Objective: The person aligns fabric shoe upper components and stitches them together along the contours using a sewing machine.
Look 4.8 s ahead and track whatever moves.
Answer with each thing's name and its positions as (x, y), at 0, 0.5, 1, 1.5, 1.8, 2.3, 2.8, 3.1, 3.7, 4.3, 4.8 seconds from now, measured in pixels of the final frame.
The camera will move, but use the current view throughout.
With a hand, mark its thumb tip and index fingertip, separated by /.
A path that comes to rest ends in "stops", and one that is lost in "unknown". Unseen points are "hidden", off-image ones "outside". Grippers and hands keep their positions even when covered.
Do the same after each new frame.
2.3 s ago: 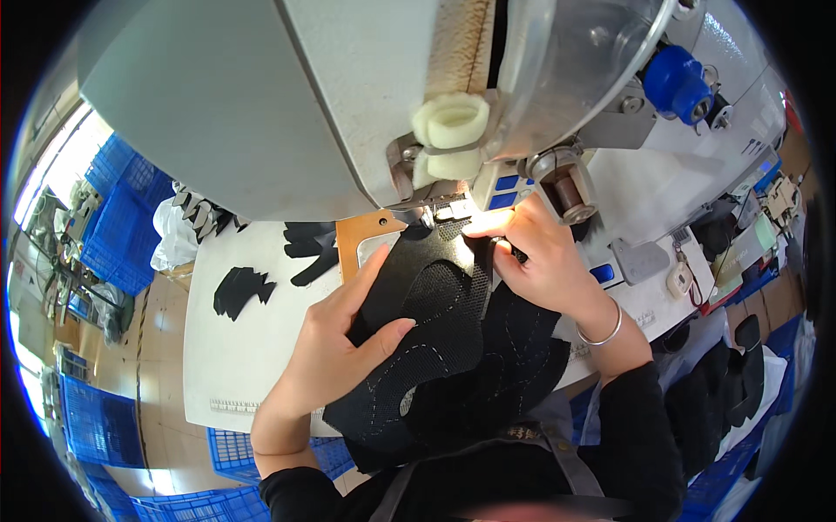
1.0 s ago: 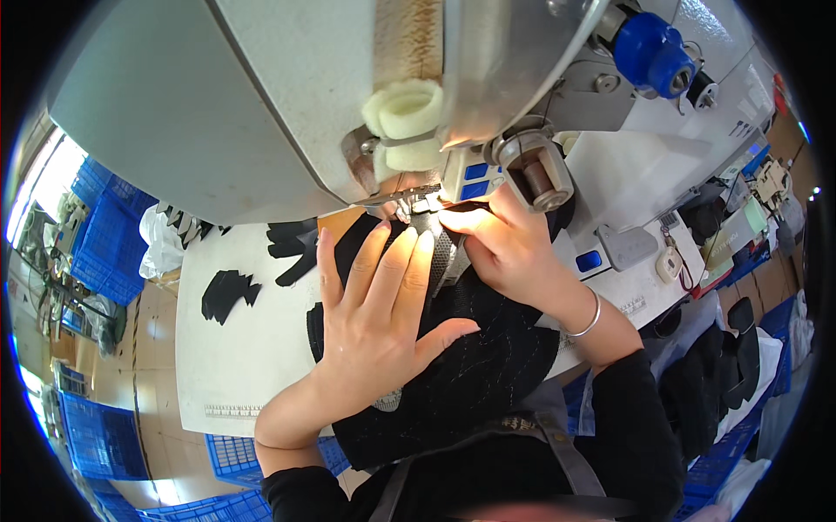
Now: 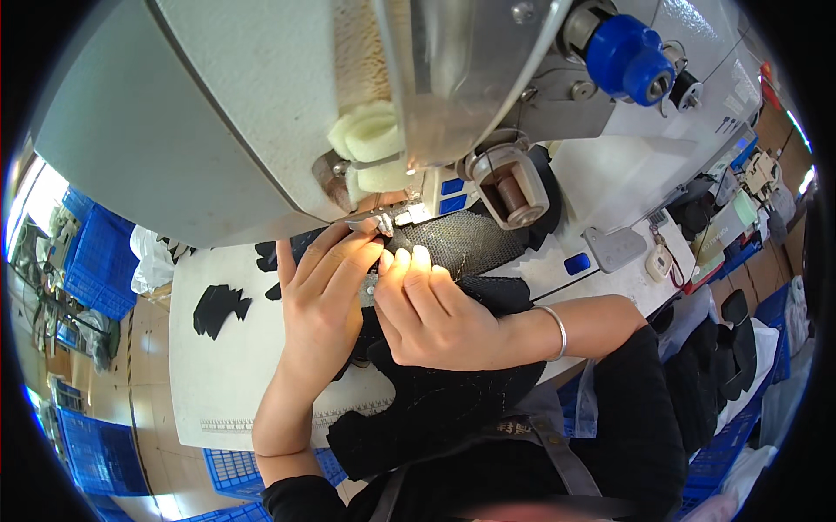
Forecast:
black mesh shoe upper: (438, 251) (417, 280) (414, 275) (404, 290) (390, 303) (369, 304) (409, 279) (411, 272) (413, 264) (402, 277) (378, 300)
long black overlay strip: (274, 291) (274, 291) (274, 291) (285, 284) (288, 281) (291, 279) (361, 321) (395, 315) (401, 306) (375, 326) (399, 313)
left hand: (351, 271)/(367, 250) (386, 277)/(396, 244) (378, 279)/(393, 250) (365, 284)/(356, 257) (352, 292)/(365, 271) (299, 286)/(277, 250) (347, 322)/(341, 298) (393, 319)/(400, 297) (399, 321)/(398, 292) (394, 251)/(388, 269) (387, 246)/(396, 248)
right hand: (399, 294)/(400, 264) (498, 333)/(456, 312) (433, 314)/(440, 311) (443, 269)/(430, 259) (444, 292)/(430, 280) (459, 266)/(433, 257) (438, 367)/(427, 348) (418, 341)/(416, 337) (422, 322)/(425, 346) (413, 318)/(419, 359) (433, 279)/(448, 312)

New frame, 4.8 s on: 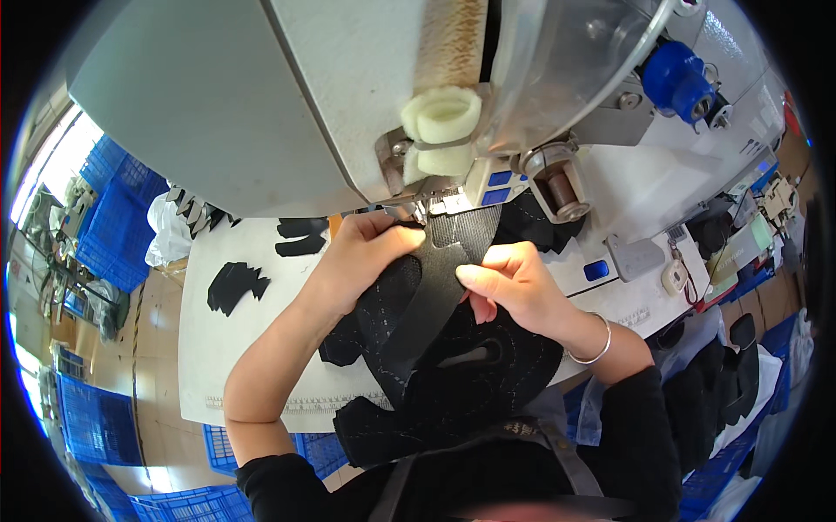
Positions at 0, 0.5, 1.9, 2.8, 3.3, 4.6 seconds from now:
black mesh shoe upper: (405, 287) (395, 283) (448, 225) (520, 229) (506, 221) hidden
black mesh shoe upper: (470, 381) (470, 381) (470, 381) (470, 381) (470, 381) (453, 331)
long black overlay strip: (428, 300) (422, 284) (407, 229) hidden hidden hidden
curved black overlay piece: (232, 287) (232, 287) (232, 287) (232, 287) (228, 289) (422, 306)
left hand: (419, 234)/(426, 238) (415, 232)/(403, 219) (374, 229)/(389, 221) (349, 209)/(357, 199) (277, 238)/(260, 230) (409, 287)/(404, 262)
right hand: (462, 271)/(472, 305) (457, 240)/(466, 275) (458, 258)/(452, 243) (494, 174)/(495, 154) (525, 254)/(518, 222) (470, 285)/(473, 271)

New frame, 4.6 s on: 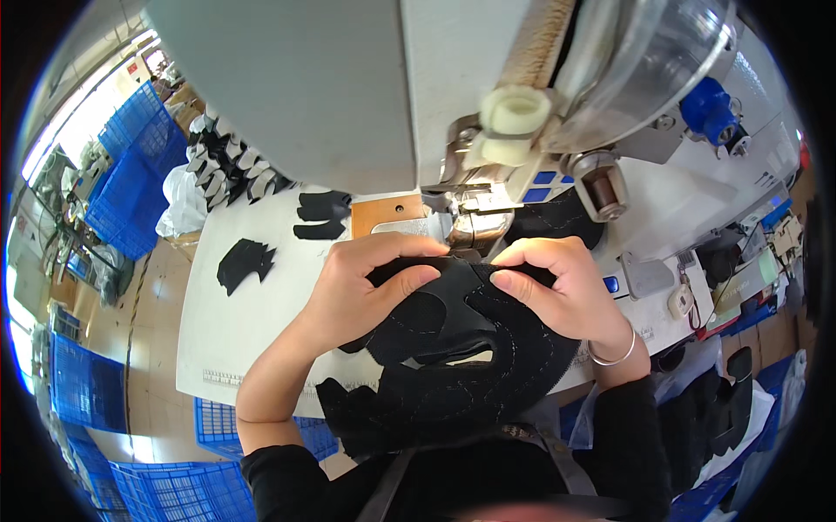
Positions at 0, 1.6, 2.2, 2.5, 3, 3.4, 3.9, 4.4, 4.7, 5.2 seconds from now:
black mesh shoe upper: (470, 326) (466, 312) (436, 282) (415, 307) (443, 308) (453, 310) (436, 292) (461, 268) (486, 237) (486, 249)
curved black overlay piece: (451, 294) (436, 248) (412, 211) (435, 252) (446, 252) (447, 253) (411, 243) (409, 221) (392, 216) hidden
left hand: (432, 278)/(430, 253) (414, 264)/(438, 240) (420, 266)/(438, 231) (417, 285)/(415, 214) (412, 314)/(402, 234) (418, 319)/(404, 239) (380, 267)/(374, 219) (431, 273)/(450, 239) (415, 258)/(437, 229) (421, 246)/(434, 222)
right hand: (492, 282)/(496, 269) (492, 249)/(491, 224) (479, 280)/(470, 240) (522, 249)/(498, 236) (519, 239)/(503, 230) (516, 241)/(503, 230) (509, 240)/(496, 223) (479, 263)/(483, 247) (460, 271)/(463, 251) (438, 272)/(450, 245)

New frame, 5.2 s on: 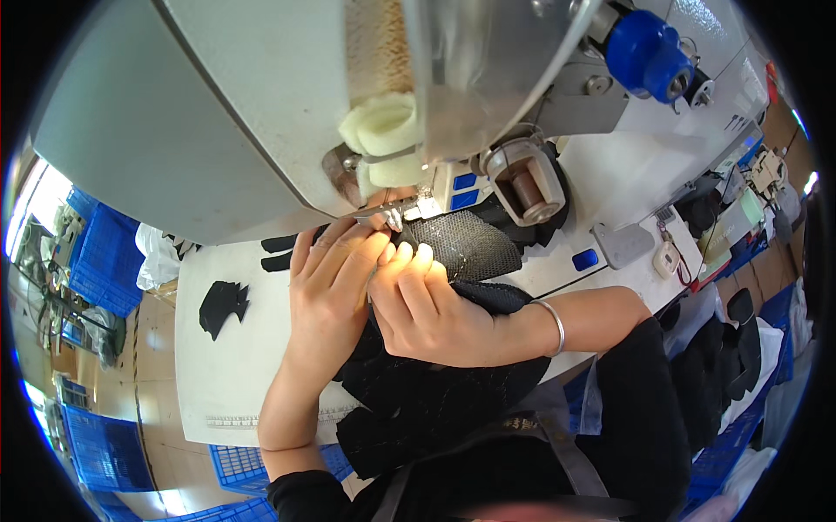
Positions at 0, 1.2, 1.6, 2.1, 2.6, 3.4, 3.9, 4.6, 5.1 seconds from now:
black mesh shoe upper: (444, 254) (411, 277) (399, 303) (381, 297) (397, 284) (432, 257) (417, 269) (394, 286) (385, 303)
long black overlay strip: (276, 262) (276, 262) (276, 262) (295, 256) (275, 250) (417, 304) (407, 314) (400, 312) (419, 295)
left hand: (379, 263)/(385, 237) (379, 248)/(382, 230) (378, 285)/(379, 264) (294, 270)/(284, 239) (284, 259)/(272, 252) (409, 305)/(422, 280) (409, 260)/(383, 237) (402, 235)/(405, 246) (406, 238)/(396, 236)
right hand: (401, 285)/(407, 257) (436, 285)/(430, 275) (464, 271)/(451, 256) (471, 266)/(443, 250) (468, 347)/(450, 341) (432, 329)/(434, 331) (443, 305)/(457, 338) (440, 294)/(456, 328) (448, 246)/(457, 279)

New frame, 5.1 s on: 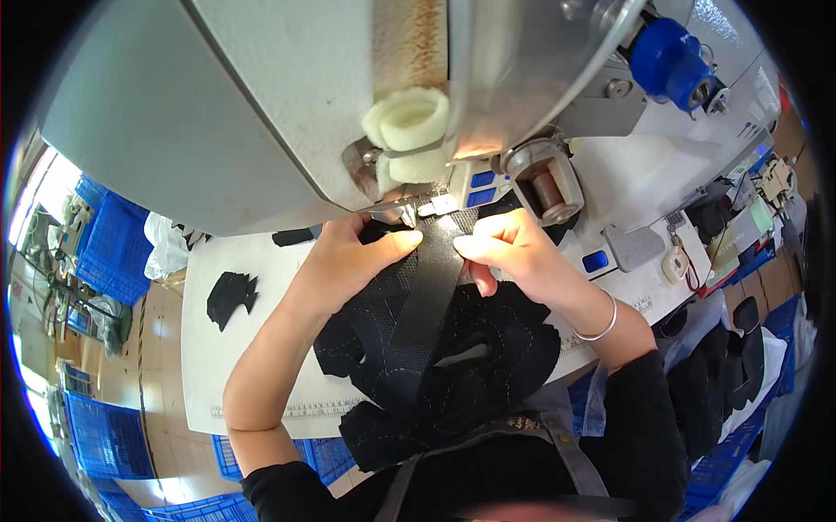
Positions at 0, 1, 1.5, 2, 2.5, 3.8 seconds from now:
black mesh shoe upper: (392, 300) (440, 235) (432, 239) (363, 266) (344, 258) (487, 174)
long black overlay strip: (427, 294) (381, 229) (399, 232) (375, 241) hidden hidden
left hand: (415, 236)/(404, 233) (385, 267)/(410, 248) (370, 242)/(388, 237) (400, 288)/(413, 258) (386, 247)/(396, 237) (553, 348)/(588, 328)
right hand: (457, 244)/(465, 277) (485, 272)/(476, 261) (470, 265)/(452, 252) (467, 261)/(452, 236) (510, 199)/(505, 172) (474, 105)/(476, 100)

